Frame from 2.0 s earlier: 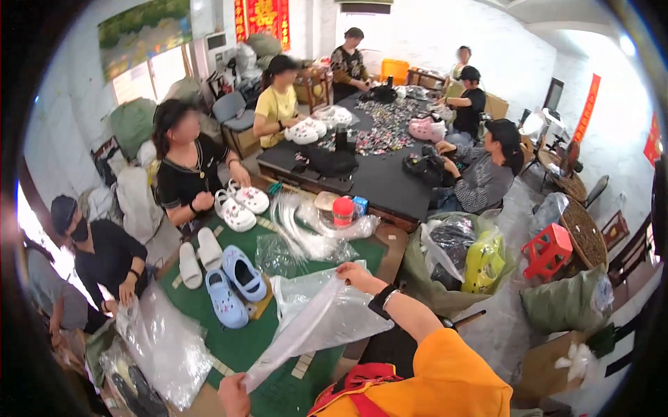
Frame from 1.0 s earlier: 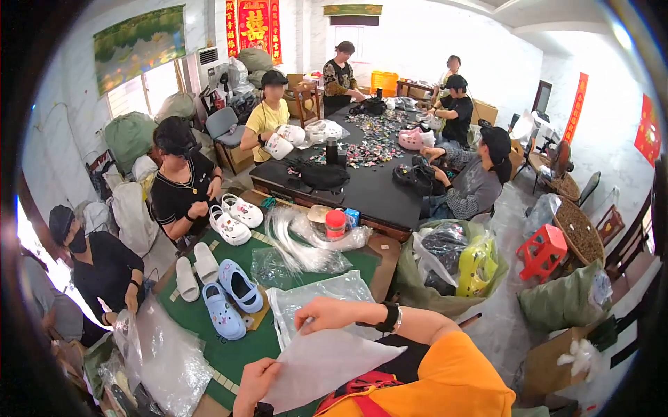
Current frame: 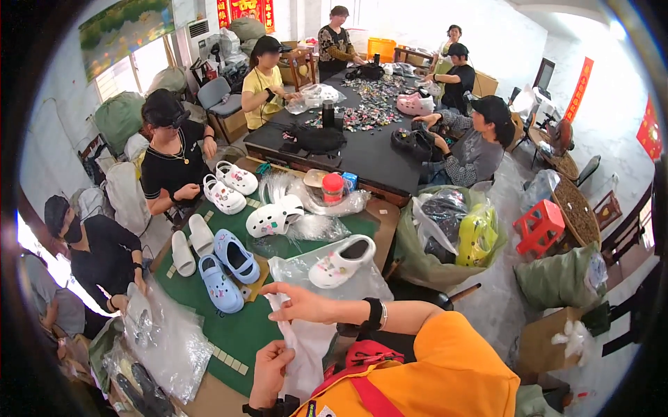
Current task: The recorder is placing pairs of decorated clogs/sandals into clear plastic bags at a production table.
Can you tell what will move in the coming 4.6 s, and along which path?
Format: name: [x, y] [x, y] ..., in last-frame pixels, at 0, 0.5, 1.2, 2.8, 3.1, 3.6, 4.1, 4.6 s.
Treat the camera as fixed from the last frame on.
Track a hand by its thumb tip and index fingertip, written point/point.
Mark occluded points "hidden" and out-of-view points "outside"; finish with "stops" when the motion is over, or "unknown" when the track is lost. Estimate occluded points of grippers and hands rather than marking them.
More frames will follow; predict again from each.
frosted zip bag with barcode label: [306, 349] [287, 356] [251, 334] [271, 339] [271, 344] stops
white clog with colorful charms: [342, 262] [342, 262] [342, 262] [353, 267] [330, 264] [295, 272] [301, 273] [301, 273]
clear plastic bag with white label: hidden hidden hidden hidden hidden [199, 273] [199, 273] [211, 386]
left hand: [291, 351]/[291, 348] [269, 362]/[268, 349] [247, 362]/[250, 349] [281, 388]/[284, 379] [287, 393]/[289, 383] [291, 394]/[292, 384] [265, 376]/[259, 363] [243, 401]/[233, 389]
right hand: [273, 317]/[260, 290] [256, 317]/[246, 301] [291, 318]/[281, 316] [359, 267]/[361, 251] [330, 260]/[330, 242] [279, 265]/[276, 254] [241, 315]/[227, 298] [230, 293]/[223, 278]

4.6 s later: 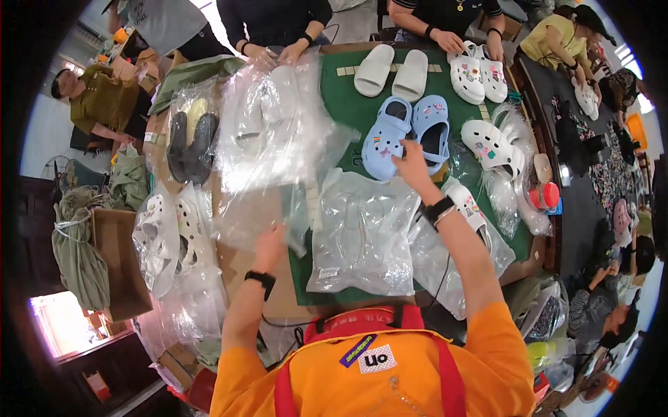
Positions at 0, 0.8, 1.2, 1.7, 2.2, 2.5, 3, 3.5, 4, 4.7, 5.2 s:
blue clog with rainbow charm: [386, 139] [391, 143] [391, 140] [406, 90] [334, 198] [278, 240] [296, 268] [323, 289] [372, 217] [375, 205] [369, 217]
blue clog with pink crown charm: [431, 132] [429, 139] [429, 135] [430, 140] [387, 244] [301, 230] [312, 262] [312, 262] [312, 262] [324, 240] [322, 240]
clear plastic bag with white label: [266, 203] [249, 228] [244, 222] [231, 222] [230, 232] [237, 248] stops
left hand: [278, 243]/[282, 225] [267, 267]/[261, 245] [280, 269]/[268, 245] [265, 244]/[252, 236] [268, 249]/[256, 228] [282, 280]/[246, 252] [294, 285]/[285, 272] [296, 286]/[302, 278] [364, 230]/[367, 219] [356, 258]/[349, 252] [353, 256]/[334, 244]
right hand: [389, 159]/[398, 140] [402, 148]/[407, 131] [399, 151]/[410, 132] [421, 103]/[424, 88] [352, 222]/[347, 196] [302, 271]/[299, 256] [356, 257]/[349, 237] [374, 272]/[371, 263] [395, 262]/[406, 222] [392, 236]/[398, 215] [380, 256]/[388, 229]

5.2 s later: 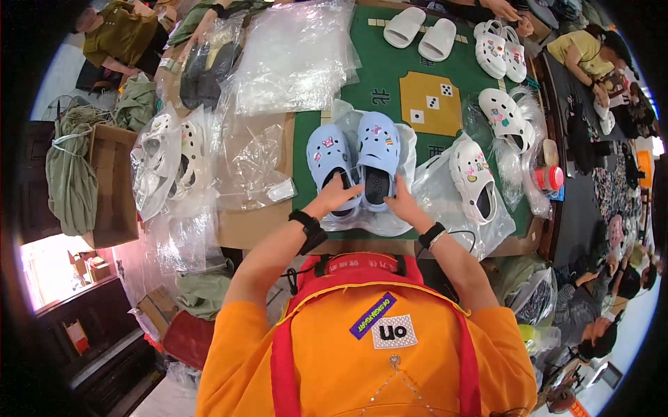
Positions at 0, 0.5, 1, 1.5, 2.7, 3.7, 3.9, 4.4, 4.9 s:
frosted zip bag with barcode label: [374, 177] [374, 184] [362, 164] [357, 161] [348, 157] [349, 173] [340, 168] [355, 147] [353, 142]
blue clog with rainbow charm: [378, 160] [366, 155] [290, 156] [286, 197] [283, 210] [337, 223] [338, 212] [358, 208] [360, 210]
blue clog with pink crown charm: [331, 167] [324, 157] [263, 168] [250, 195] [249, 173] [301, 198] [298, 199] [317, 199] [317, 202]
left hand: [360, 189]/[341, 177] [345, 162]/[338, 169] [264, 168]/[268, 158] [263, 207]/[260, 209] [251, 217]/[252, 205] [311, 213]/[313, 205] [312, 208]/[312, 201] [339, 226]/[332, 214] [291, 177]/[296, 160]
right hand: [385, 198]/[397, 172] [390, 233]/[392, 215] [395, 229]/[394, 207] [396, 225]/[392, 215] [394, 193]/[386, 175] [381, 206]/[362, 193] [376, 211]/[359, 199] [385, 202]/[386, 196] [384, 208]/[387, 197]

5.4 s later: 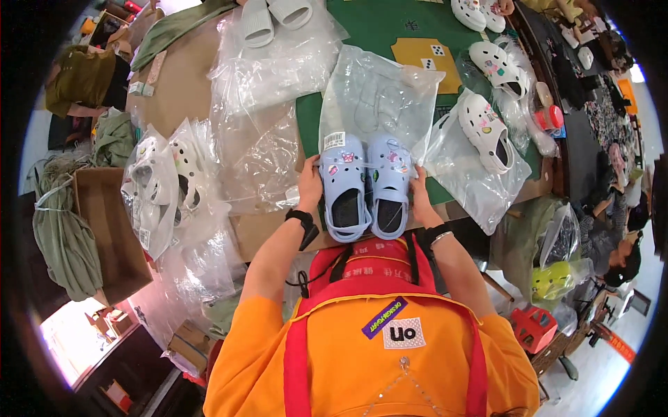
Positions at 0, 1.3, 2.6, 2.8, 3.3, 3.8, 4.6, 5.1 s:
frosted zip bag with barcode label: [378, 109] [377, 138] [374, 139] [374, 139] [377, 159] [383, 154] [386, 128] [351, 150]
blue clog with rainbow charm: [389, 186] [404, 207] [401, 201] [397, 197] [398, 189] [414, 147] hidden hidden
blue clog with pink crown charm: [343, 188] [355, 209] [354, 203] [351, 199] [349, 194] [354, 148] hidden hidden
left hand: [315, 166]/[318, 154] [332, 192]/[327, 191] [334, 185]/[325, 192] [332, 189]/[325, 193] [321, 225]/[320, 215] [292, 161]/[291, 150] [274, 113]/[280, 108] [235, 138]/[240, 133]
right hand: [410, 180]/[415, 166] [431, 197]/[427, 198] [416, 177]/[420, 175] [414, 181]/[416, 178] [429, 213]/[431, 203] [475, 171]/[477, 165] [493, 122]/[488, 115] [466, 129]/[461, 120]

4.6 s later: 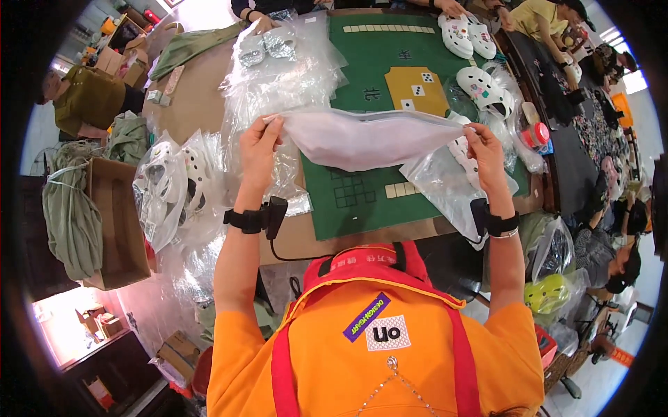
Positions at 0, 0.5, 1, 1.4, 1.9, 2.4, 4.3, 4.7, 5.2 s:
frosted zip bag with barcode label: [371, 139] [340, 156] [311, 164] [311, 160] [342, 161] [343, 157] [365, 172] [362, 171] [390, 143]
blue clog with rainbow charm: hidden hidden hidden hidden hidden hidden [388, 167] [385, 168] [411, 148]
blue clog with pink crown charm: hidden hidden hidden hidden hidden hidden [344, 162] [342, 164] [363, 132]
left hand: [279, 123]/[283, 119] [245, 141]/[249, 139] [388, 149]/[390, 129] [415, 145]/[413, 135] [362, 143]/[357, 139] [251, 159]/[247, 155] [337, 186]/[318, 180] [342, 185]/[330, 180] [354, 173]/[338, 158]
right hand: [468, 133]/[464, 128] [440, 138]/[437, 131] [422, 144]/[421, 138] [420, 144]/[418, 140] [435, 138]/[434, 136] [446, 132]/[444, 127] [388, 194]/[394, 187] [380, 199]/[392, 188] [405, 193]/[420, 178]

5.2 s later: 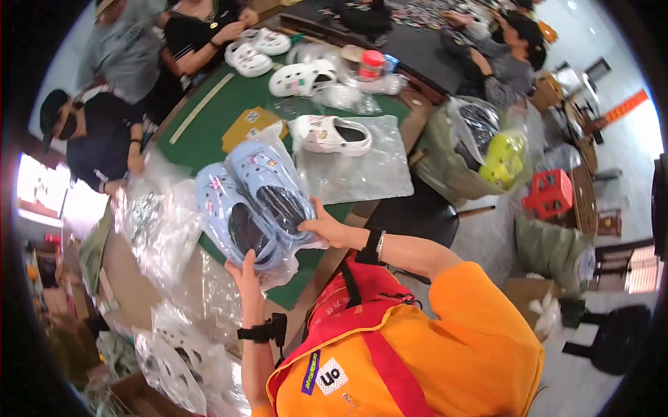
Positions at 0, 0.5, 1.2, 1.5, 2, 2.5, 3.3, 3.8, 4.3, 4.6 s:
frosted zip bag with barcode label: [256, 203] [322, 154] [507, 131] [507, 132] [509, 132] [503, 128] hidden hidden hidden hidden
blue clog with rainbow charm: [273, 191] [362, 146] [512, 136] [515, 134] [517, 134] hidden hidden hidden hidden hidden
blue clog with pink crown charm: [232, 216] [301, 146] [502, 120] [501, 119] [501, 121] hidden hidden hidden hidden hidden
left hand: [249, 252]/[236, 249] [291, 226]/[269, 194] [341, 193]/[337, 183] [328, 198]/[323, 189] [326, 208]/[322, 199] [304, 234]/[301, 225] [267, 288]/[262, 282] [252, 322]/[237, 311] [250, 304]/[248, 303] [250, 283]/[247, 282]
right hand: [301, 226]/[307, 200] [370, 195]/[363, 173] [515, 147]/[509, 151] [517, 142]/[514, 156] [520, 143]/[527, 161] [513, 140]/[519, 137] [349, 159]/[348, 146] [306, 203]/[302, 191] [276, 231]/[272, 224] [262, 265]/[252, 250]

